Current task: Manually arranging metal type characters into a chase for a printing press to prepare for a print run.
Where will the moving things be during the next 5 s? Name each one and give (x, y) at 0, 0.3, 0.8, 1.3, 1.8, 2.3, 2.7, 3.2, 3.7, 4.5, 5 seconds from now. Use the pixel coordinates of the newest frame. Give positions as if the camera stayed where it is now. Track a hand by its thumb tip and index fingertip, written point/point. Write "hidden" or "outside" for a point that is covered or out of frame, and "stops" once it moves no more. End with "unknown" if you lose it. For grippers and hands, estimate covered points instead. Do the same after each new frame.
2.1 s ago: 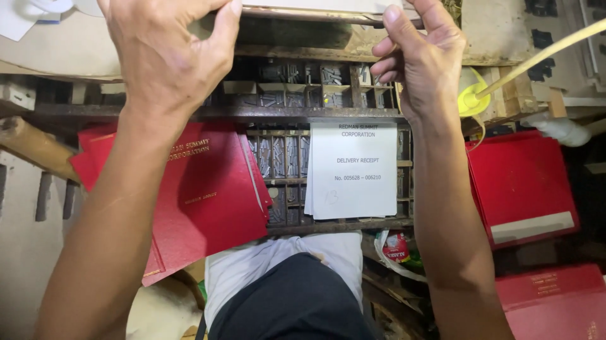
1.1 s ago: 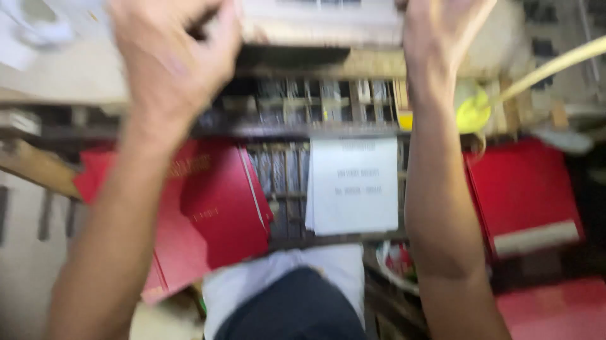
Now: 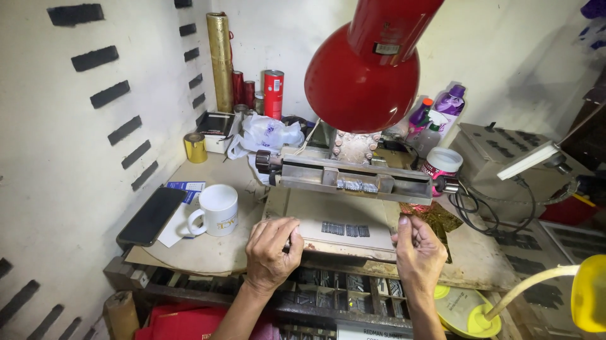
small metal type piece: hidden hidden hidden (357, 188) (354, 188) (360, 190) (386, 235) (379, 235) (372, 232) (371, 232) (366, 230)
left hand: (293, 229)/(298, 222) (293, 230)/(298, 222) (290, 231)/(296, 224) (289, 232)/(295, 224) (287, 232)/(295, 225) (287, 232)/(294, 226) (292, 232)/(297, 226) (294, 233)/(298, 226) (291, 231)/(296, 224) (298, 231)/(301, 227) (303, 229)/(311, 213)
right hand: (403, 221)/(399, 220) (395, 224)/(393, 216) (367, 202)/(367, 185) (359, 198)/(357, 182) (357, 193)/(355, 182) (370, 195)/(367, 188) (390, 239)/(389, 237) (385, 241)/(381, 233) (374, 236)/(375, 225) (377, 235)/(373, 222) (418, 224)/(420, 217)

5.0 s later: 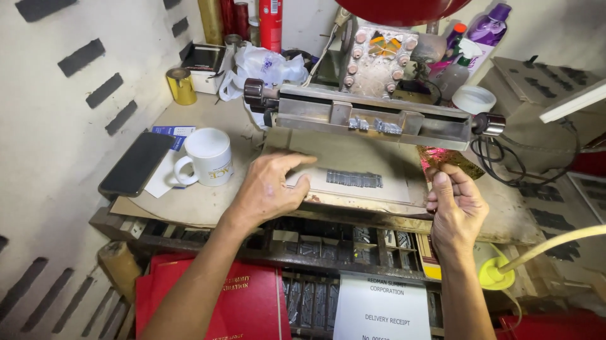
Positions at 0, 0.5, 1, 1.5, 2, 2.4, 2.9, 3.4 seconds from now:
yellow gooseneck desk lamp: (563, 237) (563, 237) (563, 237) outside (464, 228) (482, 217) (509, 230) (470, 247)
left hand: (307, 179)/(316, 161) (326, 181)/(330, 164) (327, 184)/(323, 164) (328, 186)/(322, 166) (325, 183)/(323, 164) (325, 183)/(325, 163) (325, 183)/(325, 162) (357, 187)/(361, 156)
right hand: (441, 175)/(443, 167) (443, 176)/(447, 169) (446, 184)/(448, 175) (514, 254)/(526, 245) (446, 252)/(447, 256) (449, 249)/(449, 247) (444, 259)/(453, 244) (429, 272)/(429, 282)

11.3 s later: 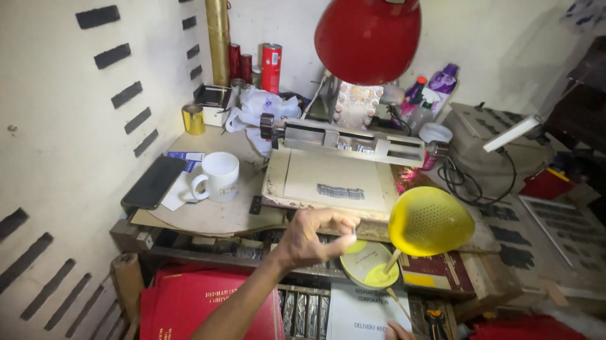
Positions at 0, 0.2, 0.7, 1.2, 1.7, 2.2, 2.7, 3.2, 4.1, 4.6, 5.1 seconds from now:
thin metal type piece: (354, 232) (353, 282) (326, 269) (312, 258) (314, 263) (353, 212) (349, 207) (349, 206) (346, 199) hidden hidden
thin metal type piece: hidden hidden hidden hidden hidden hidden hidden hidden (342, 180) (346, 196) (359, 168)
left hand: (354, 243)/(354, 232) (347, 288)/(352, 282) (321, 274)/(325, 272) (306, 255)/(316, 259) (312, 264)/(314, 270) (337, 208)/(340, 187) (343, 203)/(342, 197) (342, 202)/(341, 196) (340, 185)/(343, 176) (344, 197)/(345, 201) (338, 187)/(341, 186)
right hand: (365, 320)/(368, 305) (344, 297)/(349, 278) (328, 277)/(325, 262) (316, 264)/(317, 250) (319, 271)/(316, 264) (357, 218)/(355, 213) (353, 212)/(353, 208) (352, 214)/(353, 210) (348, 205)/(347, 201) (347, 202)/(347, 195) (368, 171)/(365, 165)

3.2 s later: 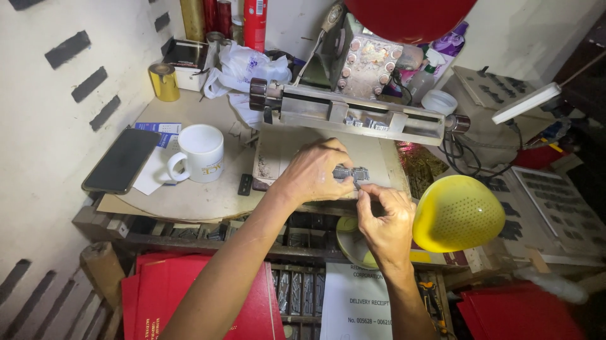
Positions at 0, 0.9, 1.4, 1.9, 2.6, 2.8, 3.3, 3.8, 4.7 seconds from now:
thin metal type piece: hidden (352, 156) (358, 175) (378, 143) (377, 131) (374, 131) (369, 129) (376, 133) hidden
left hand: (349, 179)/(346, 171) (350, 162)/(351, 150) (357, 177)/(357, 180) (351, 165)/(353, 163) (347, 170)/(350, 162) (345, 171)/(348, 164) (347, 171)/(350, 164) (345, 172)/(348, 164) (344, 158)/(341, 168)
right hand: (361, 192)/(361, 188) (355, 182)/(354, 177) (360, 181)/(358, 173) (388, 147)/(386, 139) (387, 136)/(383, 132) (385, 134)/(381, 130) (377, 134)/(374, 129) (387, 146)/(381, 137) (389, 209)/(380, 202)

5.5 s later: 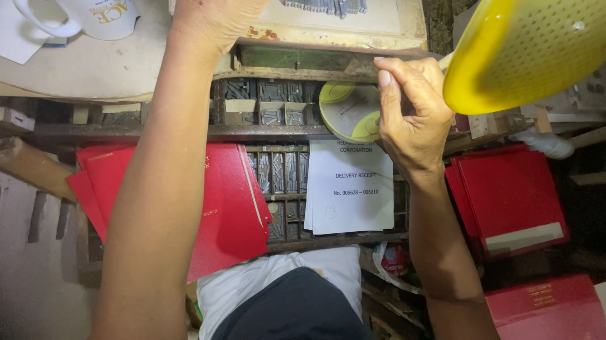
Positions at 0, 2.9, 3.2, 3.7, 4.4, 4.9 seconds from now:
left hand: (316, 2)/(307, 17) outside (334, 25)/outside (351, 15)/outside (348, 25)/outside (355, 28)/(353, 10)

